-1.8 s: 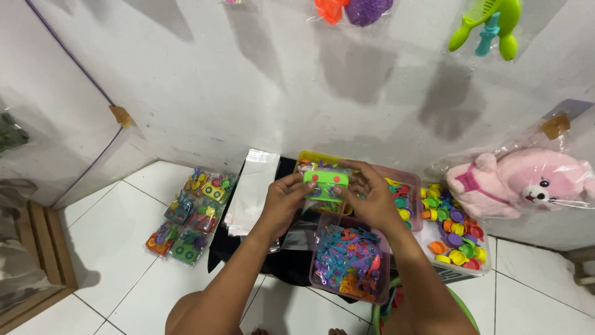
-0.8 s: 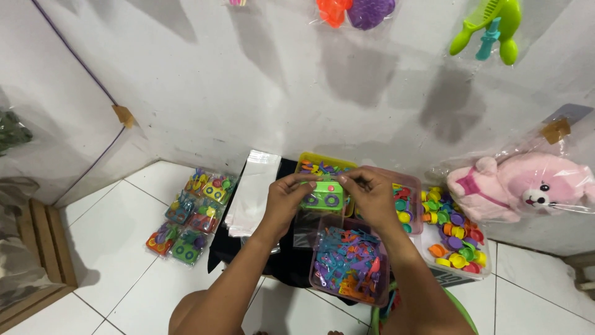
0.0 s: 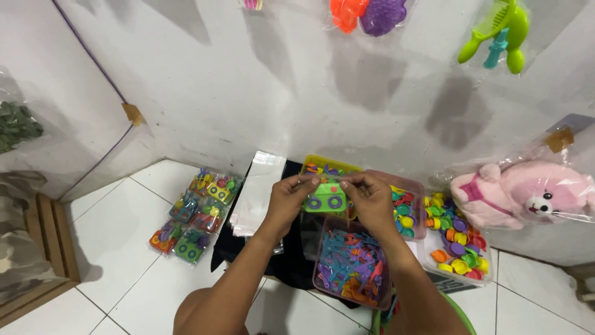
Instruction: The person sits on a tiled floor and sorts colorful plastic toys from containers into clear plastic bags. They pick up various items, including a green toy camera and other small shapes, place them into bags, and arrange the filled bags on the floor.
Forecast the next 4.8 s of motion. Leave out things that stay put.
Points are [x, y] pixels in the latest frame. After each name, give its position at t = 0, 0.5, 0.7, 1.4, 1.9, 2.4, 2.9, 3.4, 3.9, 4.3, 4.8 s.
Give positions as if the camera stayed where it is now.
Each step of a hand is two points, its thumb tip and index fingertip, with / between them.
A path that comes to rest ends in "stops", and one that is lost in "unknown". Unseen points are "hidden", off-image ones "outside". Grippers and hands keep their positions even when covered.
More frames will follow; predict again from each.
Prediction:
green toy stove with purple rings: [326, 198] [330, 195] [328, 192] [326, 193] [328, 196] [324, 195] [326, 197] [325, 198] [336, 200] [347, 205] [346, 210]
clear plastic bag: [324, 214] [331, 195] [328, 192] [323, 201] [324, 197] [323, 187] [327, 179] [329, 174] [337, 179] [348, 182] [342, 174]
left hand: [323, 181]/[322, 176] [330, 193]/[327, 180] [323, 185]/[322, 180] [321, 181]/[321, 178] [322, 181]/[321, 174] [315, 173]/[318, 172] [320, 177]/[321, 175] [325, 183]/[324, 176] [336, 195]/[335, 187] [338, 194]/[339, 187] [340, 189]/[343, 185]
right hand: [342, 182]/[343, 178] [349, 173]/[348, 170] [336, 183]/[341, 169] [335, 180]/[334, 177] [339, 176]/[338, 177] [339, 179]/[337, 177] [339, 177]/[339, 175] [333, 182]/[334, 178] [345, 177]/[343, 176] [358, 181]/[355, 178] [354, 167]/[350, 162]

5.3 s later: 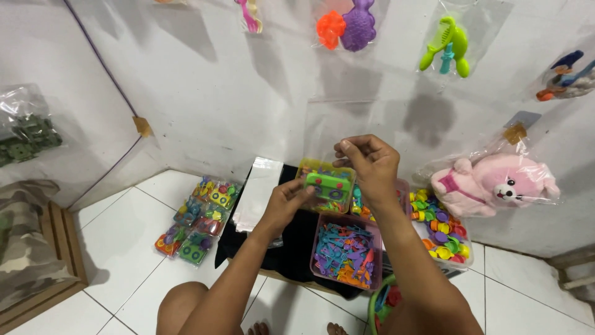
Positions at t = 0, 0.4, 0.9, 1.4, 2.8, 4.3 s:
green toy stove with purple rings: [327, 186] [331, 191] [321, 195] [323, 198] [312, 206] [323, 219]
clear plastic bag: [333, 154] [334, 158] [325, 156] [321, 166] [317, 169] [346, 185]
left hand: [318, 188]/[318, 179] [323, 181]/[327, 176] [316, 175]/[320, 175] [316, 182]/[319, 175] [312, 182]/[315, 178] [329, 204]/[330, 203]
right hand: [343, 142]/[343, 143] [342, 145]/[342, 144] [329, 169]/[332, 167] [322, 173]/[326, 168] [419, 243]/[419, 240] [376, 160]/[375, 158]

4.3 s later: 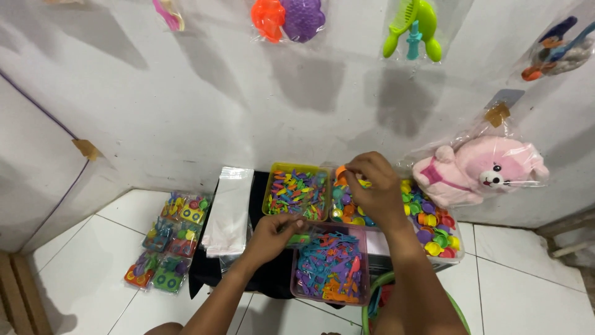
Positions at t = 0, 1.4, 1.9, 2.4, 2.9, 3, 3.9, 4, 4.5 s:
green toy stove with purple rings: [297, 240] [294, 230] [295, 226] [295, 226] [274, 223] [268, 225] [266, 226] [267, 226] [279, 230]
clear plastic bag: [318, 200] [305, 195] [300, 190] [301, 183] [275, 182] [275, 183] [273, 183] [274, 183] [291, 187]
small orange toy pot: [342, 173] [308, 206] [308, 207] [309, 211] [285, 209] [279, 210] [277, 209] [279, 210] [291, 215]
left hand: [303, 223]/[304, 219] [295, 206]/[301, 198] [292, 206]/[295, 192] [292, 205]/[299, 197] [267, 205]/[273, 198] [261, 205]/[266, 197] [264, 203]/[269, 200] [266, 204]/[270, 199] [277, 208]/[282, 205]
right hand: [347, 169]/[346, 168] [314, 180]/[318, 171] [304, 192]/[307, 189] [307, 184]/[308, 181] [396, 192]/[398, 190] [406, 205]/[407, 206] [375, 199]/[376, 199] [377, 195]/[376, 195] [373, 156]/[386, 154]

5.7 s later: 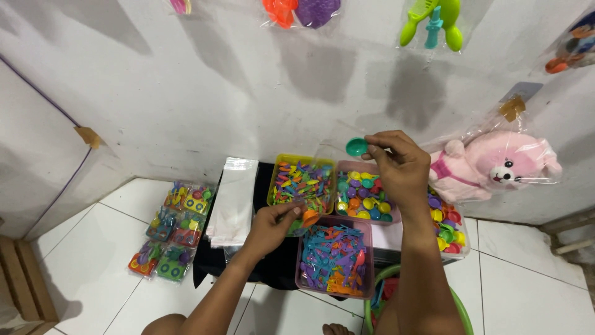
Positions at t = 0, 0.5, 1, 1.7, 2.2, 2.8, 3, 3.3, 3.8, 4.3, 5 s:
green toy stove with purple rings: [299, 226] [300, 226] [300, 222] [299, 221] [300, 221] [304, 220] [306, 220] [309, 222] [300, 220] [305, 216] [302, 212]
clear plastic bag: [321, 181] [321, 184] [317, 183] [306, 176] [308, 176] [309, 175] [308, 176] [307, 179] [301, 177] [306, 178] [303, 172]
small orange toy pot: [310, 218] [311, 218] [312, 213] [314, 210] [314, 210] [316, 206] [316, 205] [317, 206] [313, 204] [316, 201] [310, 197]
small teal toy pan: [356, 147] [341, 166] [319, 199] [309, 195] [303, 196] [302, 195] [301, 196] [301, 199] [297, 203] [302, 202] [295, 196]
left hand: [300, 210]/[307, 204] [301, 211]/[308, 205] [302, 205]/[307, 199] [298, 198]/[303, 193] [297, 196]/[301, 189] [297, 193]/[298, 184] [297, 192]/[297, 184] [294, 190]/[296, 183] [298, 189]/[296, 185] [299, 193]/[297, 185] [299, 193]/[298, 178]
right hand: [370, 146]/[368, 139] [355, 160]/[347, 154] [346, 152]/[354, 124] [318, 190]/[317, 181] [310, 205]/[310, 186] [310, 199]/[309, 185] [309, 198]/[309, 187] [309, 199]/[309, 192] [310, 183]/[310, 179] [318, 171]/[318, 169] [309, 178]/[310, 180]

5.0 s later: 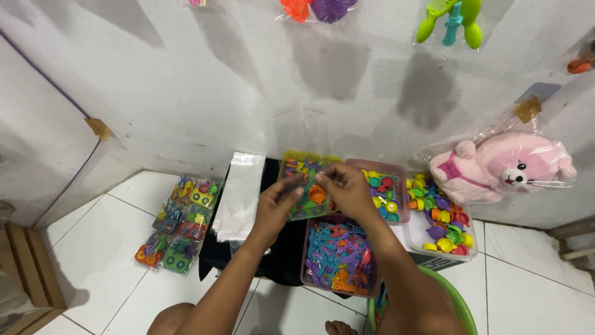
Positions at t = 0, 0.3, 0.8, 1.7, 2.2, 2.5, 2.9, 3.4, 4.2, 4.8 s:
green toy stove with purple rings: [309, 209] [313, 210] [292, 202] [276, 200] [279, 203] [284, 210] [288, 219] [295, 226] [308, 226] [307, 223]
clear plastic bag: [311, 169] [314, 161] [281, 148] [262, 147] [273, 150] [279, 157] [294, 167] [315, 177] [326, 183] [326, 180]
small orange toy pot: [318, 195] [322, 193] [298, 182] [280, 181] [285, 183] [293, 190] [300, 200] [308, 214] [320, 218] [319, 215]
small teal toy pan: [302, 194] [303, 193] [279, 186] [262, 185] [267, 187] [274, 190] [282, 200] [292, 212] [304, 215] [302, 212]
left hand: [307, 190]/[306, 175] [312, 199]/[309, 179] [289, 191]/[285, 175] [268, 191]/[261, 166] [275, 194]/[270, 169] [282, 199]/[279, 175] [288, 209]/[288, 184] [295, 220]/[301, 198] [306, 219]/[313, 202] [306, 217]/[312, 198]
right hand: [317, 176]/[318, 177] [327, 168]/[326, 170] [376, 177]/[376, 174] [318, 197]/[316, 195] [323, 183]/[325, 179] [336, 165]/[336, 157] [355, 151]/[359, 144] [357, 153]/[365, 133] [355, 152]/[354, 137] [356, 149]/[355, 139]

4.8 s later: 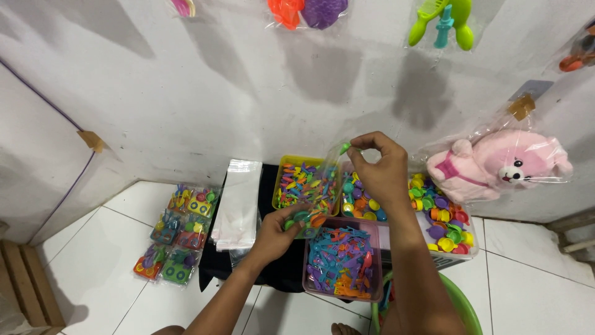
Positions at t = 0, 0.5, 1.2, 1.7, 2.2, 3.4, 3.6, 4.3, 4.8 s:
green toy stove with purple rings: [306, 230] [307, 230] [313, 227] [313, 228] [312, 227] [306, 218] [293, 209] [282, 204] [282, 208]
clear plastic bag: [324, 186] [321, 187] [323, 184] [324, 185] [321, 190] [305, 180] [283, 162] [267, 154] [272, 158]
small orange toy pot: [318, 221] [319, 221] [324, 216] [324, 220] [323, 217] [316, 203] [300, 190] [288, 184] [290, 188]
small teal toy pan: [301, 219] [302, 219] [306, 217] [307, 220] [305, 218] [297, 203] [281, 194] [270, 189] [270, 193]
small light green toy utensil: [345, 148] [335, 157] [343, 146] [344, 145] [332, 160] [297, 188] [283, 180] [266, 175] [268, 178]
left hand: [305, 224]/[311, 204] [305, 223]/[311, 204] [311, 221]/[314, 199] [311, 223]/[314, 203] [311, 221]/[315, 201] [305, 214]/[299, 186] [291, 207]/[281, 177] [274, 204]/[267, 172] [276, 207]/[270, 174]
right hand: [353, 154]/[351, 144] [344, 161]/[341, 151] [351, 148]/[351, 142] [354, 146]/[353, 141] [340, 160]/[336, 153] [321, 173]/[320, 167] [336, 167]/[336, 163] [330, 194]/[325, 192] [326, 195]/[324, 191]

